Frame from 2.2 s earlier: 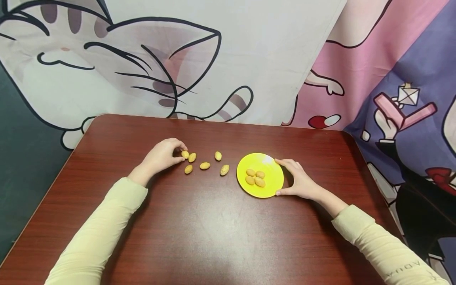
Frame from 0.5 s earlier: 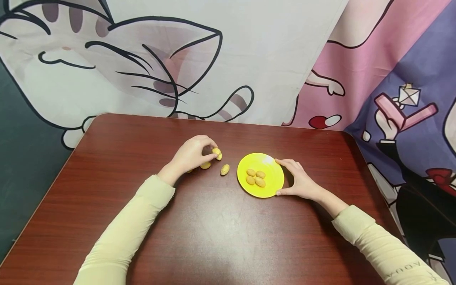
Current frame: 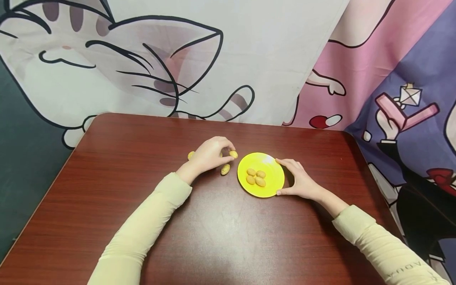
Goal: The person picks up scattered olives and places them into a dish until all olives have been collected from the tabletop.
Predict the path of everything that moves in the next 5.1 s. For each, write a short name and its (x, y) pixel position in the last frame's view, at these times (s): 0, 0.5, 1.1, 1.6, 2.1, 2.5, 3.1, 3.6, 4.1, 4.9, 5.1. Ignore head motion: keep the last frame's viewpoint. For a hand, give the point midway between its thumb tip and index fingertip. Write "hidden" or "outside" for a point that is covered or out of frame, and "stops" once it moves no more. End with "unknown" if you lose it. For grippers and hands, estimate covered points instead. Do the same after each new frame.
yellow olive: (234, 154) (247, 158) (255, 164) stops
left hand: (233, 156) (247, 160) (256, 165) (256, 166) (253, 162) (243, 159) (221, 150) (201, 149) (192, 153) stops

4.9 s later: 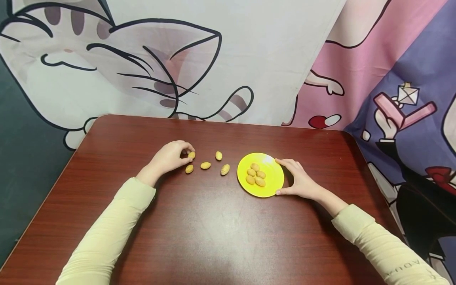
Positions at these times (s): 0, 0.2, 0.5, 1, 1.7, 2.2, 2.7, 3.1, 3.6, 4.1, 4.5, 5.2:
yellow olive: (192, 156) (192, 156) (195, 153) (211, 152) (242, 156) (258, 161) (264, 165) stops
left hand: (191, 156) (191, 156) (194, 155) (211, 154) (243, 158) (259, 162) (264, 166) (264, 168) (264, 168) (256, 163) (244, 157) (218, 150)

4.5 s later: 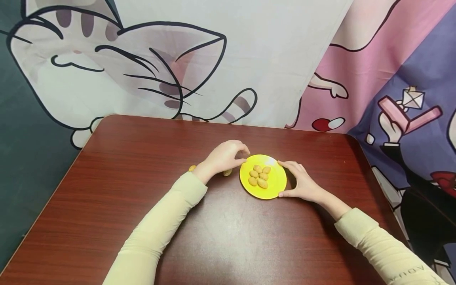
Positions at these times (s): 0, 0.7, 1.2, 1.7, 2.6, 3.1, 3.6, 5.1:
yellow olive: (192, 168) (192, 168) (192, 168) (192, 168) (192, 169) (192, 169) (200, 163) (253, 165)
left hand: (247, 158) (221, 151) (203, 154) (193, 160) (191, 170) (190, 169) (198, 164) (252, 166)

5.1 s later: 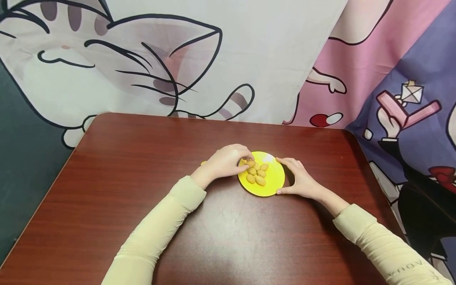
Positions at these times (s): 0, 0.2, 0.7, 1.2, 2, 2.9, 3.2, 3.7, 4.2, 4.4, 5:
yellow olive: (251, 163) (257, 166) (269, 173) (269, 177) stops
left hand: (250, 164) (256, 167) (269, 174) (271, 179) (267, 175) (239, 159) (229, 158) (215, 158) (208, 161) (207, 163) (206, 166)

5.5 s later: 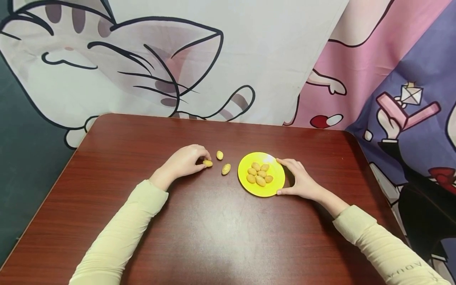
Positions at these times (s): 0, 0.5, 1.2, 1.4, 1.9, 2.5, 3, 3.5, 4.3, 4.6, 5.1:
yellow olive: (207, 163) (217, 158) (237, 159) (241, 160) (247, 164) stops
left hand: (208, 165) (217, 160) (239, 161) (243, 162) (248, 164) (249, 165) (244, 162) (234, 156) (220, 155) stops

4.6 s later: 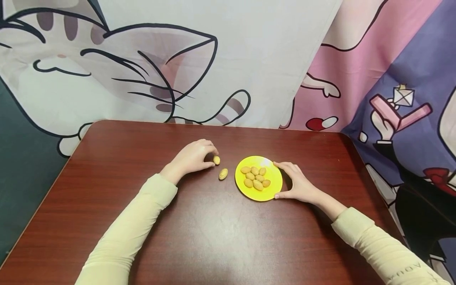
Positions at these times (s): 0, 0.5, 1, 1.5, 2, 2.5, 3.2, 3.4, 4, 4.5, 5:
yellow olive: (217, 160) (216, 160) (216, 160) (220, 160) (232, 160) (243, 160) (258, 163) stops
left hand: (214, 161) (216, 161) (215, 162) (218, 161) (231, 161) (243, 162) (257, 164) (258, 165) (260, 164) (255, 162) (242, 160)

